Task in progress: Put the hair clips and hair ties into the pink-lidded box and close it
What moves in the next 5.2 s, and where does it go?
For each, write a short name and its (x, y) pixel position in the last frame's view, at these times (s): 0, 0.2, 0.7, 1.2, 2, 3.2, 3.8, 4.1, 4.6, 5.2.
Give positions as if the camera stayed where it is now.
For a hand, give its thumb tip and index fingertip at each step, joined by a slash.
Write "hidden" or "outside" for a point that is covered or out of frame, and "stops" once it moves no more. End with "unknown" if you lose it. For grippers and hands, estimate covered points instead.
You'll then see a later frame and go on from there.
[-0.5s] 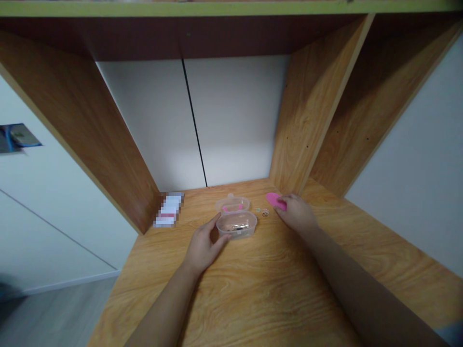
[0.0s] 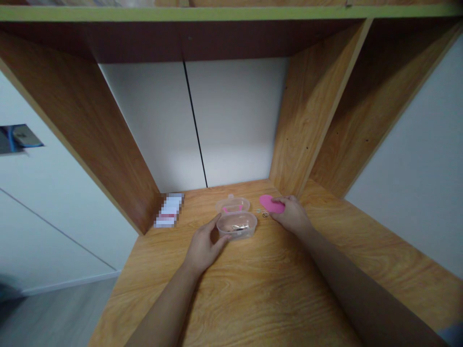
pink oval insert tray: (272, 203) (264, 198) (238, 222) stops
left hand: (228, 235)/(222, 215) (228, 235)/(221, 214) (228, 235)/(221, 213) (228, 235)/(221, 213) (230, 233)/(232, 222) stops
right hand: (272, 212)/(273, 200) (265, 208)/(266, 194) (250, 234)/(242, 228) (250, 232)/(240, 230) (249, 232)/(239, 229) (266, 213)/(266, 213) (266, 212)/(265, 214) (266, 213)/(265, 214) (265, 214)/(264, 214) (270, 212)/(269, 212)

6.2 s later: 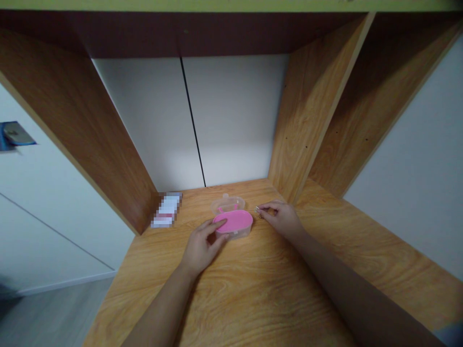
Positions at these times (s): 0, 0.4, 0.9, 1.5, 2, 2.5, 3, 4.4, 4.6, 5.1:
small white hair tie: (258, 209) (249, 213) (245, 218) (241, 221) hidden hidden hidden (242, 226) stops
right hand: (260, 209)/(258, 210) (251, 216)/(250, 218) (249, 221)/(247, 223) (249, 223)/(245, 221) (247, 230)/(240, 220) (248, 232)/(241, 226) (267, 209)/(266, 211) (265, 210)/(264, 213) (261, 215)/(264, 216) (261, 213)/(261, 215)

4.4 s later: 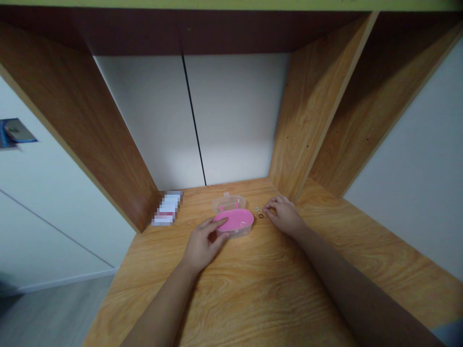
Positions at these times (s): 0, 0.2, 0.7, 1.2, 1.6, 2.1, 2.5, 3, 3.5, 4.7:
small black hair tie: (261, 216) (261, 215) (259, 212) (248, 210) (244, 212) stops
small pale yellow hair tie: (257, 208) (257, 208) (257, 208) (257, 208) (257, 208) (257, 208) (257, 208) (257, 210) (257, 209) (248, 213)
right hand: (265, 209)/(264, 212) (262, 214)/(264, 215) (262, 212)/(262, 213) (248, 211)/(248, 211) (244, 212)/(244, 213) (265, 200)/(263, 203) (270, 209)/(269, 208) (261, 210)/(261, 210) (261, 210)/(262, 211) (250, 214)/(250, 219)

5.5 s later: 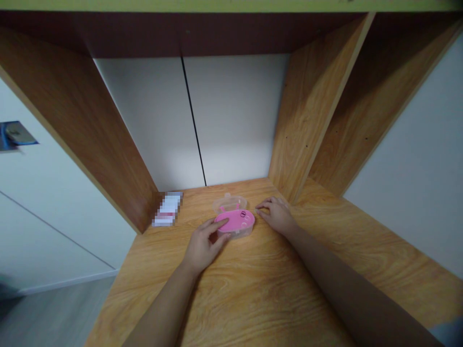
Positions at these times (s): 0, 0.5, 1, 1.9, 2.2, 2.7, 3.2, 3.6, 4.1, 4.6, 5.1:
small pale blue hair tie: (258, 213) (257, 213) (247, 212) (238, 220) (238, 220) (238, 220) hidden hidden hidden hidden hidden
left hand: (227, 235)/(229, 220) (227, 234)/(229, 221) (227, 234)/(229, 220) (228, 234)/(230, 221) (228, 235)/(226, 214) (227, 233)/(208, 205) (227, 234)/(211, 204) (228, 234)/(222, 212) stops
right hand: (259, 210)/(257, 209) (259, 213)/(260, 213) (249, 213)/(250, 213) (247, 212)/(242, 212) (247, 210)/(251, 194) (254, 203)/(254, 188) (250, 209)/(246, 213) (246, 217)/(243, 211) (245, 218)/(238, 210) (240, 237)/(239, 213) (240, 237)/(238, 213)

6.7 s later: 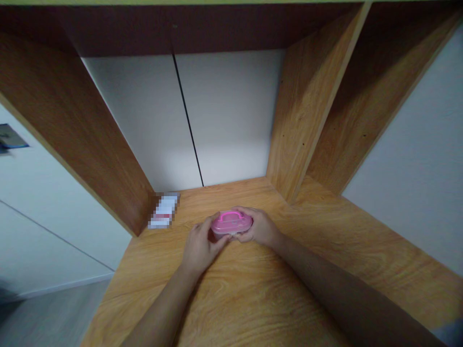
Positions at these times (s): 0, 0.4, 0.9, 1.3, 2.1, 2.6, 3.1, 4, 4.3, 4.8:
clear oval box with hinged pink-handled lid: (232, 225) (233, 225) (231, 225) (233, 226) (333, 213) (352, 215) (352, 215) (352, 215) (352, 215) (329, 206)
pink oval insert tray: (232, 224) (233, 224) (231, 223) (233, 224) (334, 208) (352, 211) (352, 211) (352, 211) (352, 211) (330, 204)
left hand: (228, 236)/(220, 215) (229, 236)/(220, 215) (227, 237)/(215, 211) (227, 240)/(210, 210) (225, 240)/(212, 213) (225, 240)/(218, 218) (219, 236)/(216, 222) stops
right hand: (235, 238)/(231, 212) (236, 239)/(233, 211) (238, 239)/(235, 205) (242, 235)/(236, 207) (328, 219)/(331, 202) (301, 208)/(299, 198) (239, 233)/(237, 220) (244, 235)/(240, 223) (245, 233)/(241, 222) (313, 206)/(317, 197)

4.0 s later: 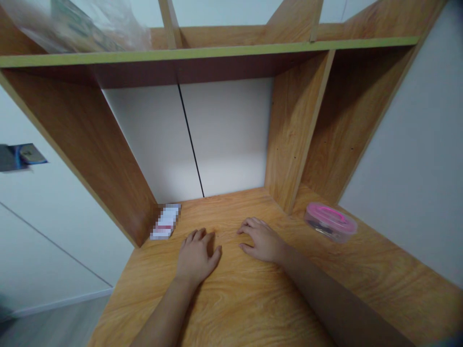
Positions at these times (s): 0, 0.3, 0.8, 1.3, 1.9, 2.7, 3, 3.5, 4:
clear oval box with hinged pink-handled lid: (331, 223) (331, 223) (318, 216) (284, 225) (218, 243) (215, 240) (212, 243) (216, 242) (222, 242)
pink oval insert tray: (331, 219) (331, 219) (318, 214) (283, 224) (219, 241) (215, 235) (212, 236) (215, 236) (223, 239)
left hand: (218, 246)/(214, 234) (218, 246)/(214, 233) (218, 246)/(214, 234) (217, 246)/(214, 236) (227, 254)/(218, 225) (224, 252)/(215, 227) (222, 249)/(215, 230) (224, 253)/(217, 230) (229, 258)/(206, 217)
right hand: (242, 246)/(238, 234) (243, 244)/(240, 233) (308, 216)/(312, 208) unknown

